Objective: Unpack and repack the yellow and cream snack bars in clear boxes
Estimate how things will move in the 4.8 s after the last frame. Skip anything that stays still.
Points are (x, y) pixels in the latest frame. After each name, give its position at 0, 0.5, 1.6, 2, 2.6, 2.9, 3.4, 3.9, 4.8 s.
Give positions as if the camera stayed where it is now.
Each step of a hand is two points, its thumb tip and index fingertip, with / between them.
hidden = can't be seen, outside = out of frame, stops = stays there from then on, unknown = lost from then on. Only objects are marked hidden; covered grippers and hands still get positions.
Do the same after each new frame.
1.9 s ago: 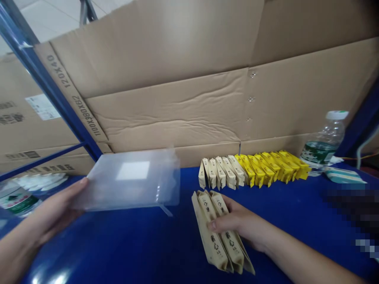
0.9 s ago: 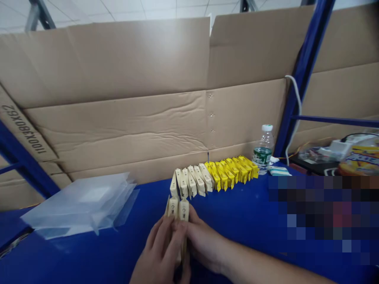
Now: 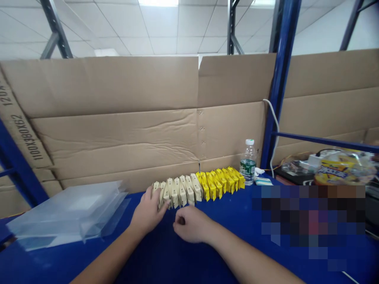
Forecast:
cream snack bar: (155, 190) (156, 185) (151, 196) (151, 196) (151, 196) (152, 196) (152, 193) (151, 194) (135, 202)
left hand: (167, 198)/(162, 189) (177, 201)/(168, 185) (165, 237)/(170, 231) (165, 240)/(170, 232) (157, 208)/(150, 198) (164, 204)/(155, 191) (155, 204)/(147, 192) (154, 203)/(147, 194) (136, 213)/(131, 200)
right hand: (178, 228)/(178, 232) (190, 207)/(191, 210) (178, 230)/(177, 229) (178, 228)/(177, 228) (178, 229)/(177, 228) (179, 230)/(177, 229) (179, 230)/(177, 229) (179, 230)/(178, 229) (166, 225)/(168, 229)

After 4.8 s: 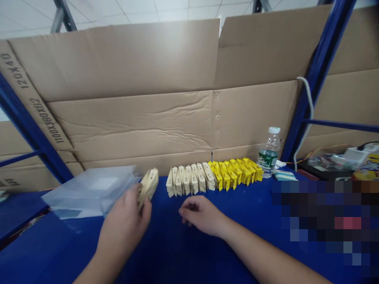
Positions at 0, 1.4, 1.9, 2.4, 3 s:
clear plastic box: (90, 188) (100, 192) hidden hidden (133, 271)
cream snack bar: (148, 188) (193, 219) (248, 225) (272, 240) (269, 271)
left hand: (149, 198)/(145, 185) (98, 191)/(89, 204) unknown
right hand: (179, 211)/(180, 216) (185, 214)/(182, 199) (243, 230)/(242, 224) (294, 269)/(282, 241) outside

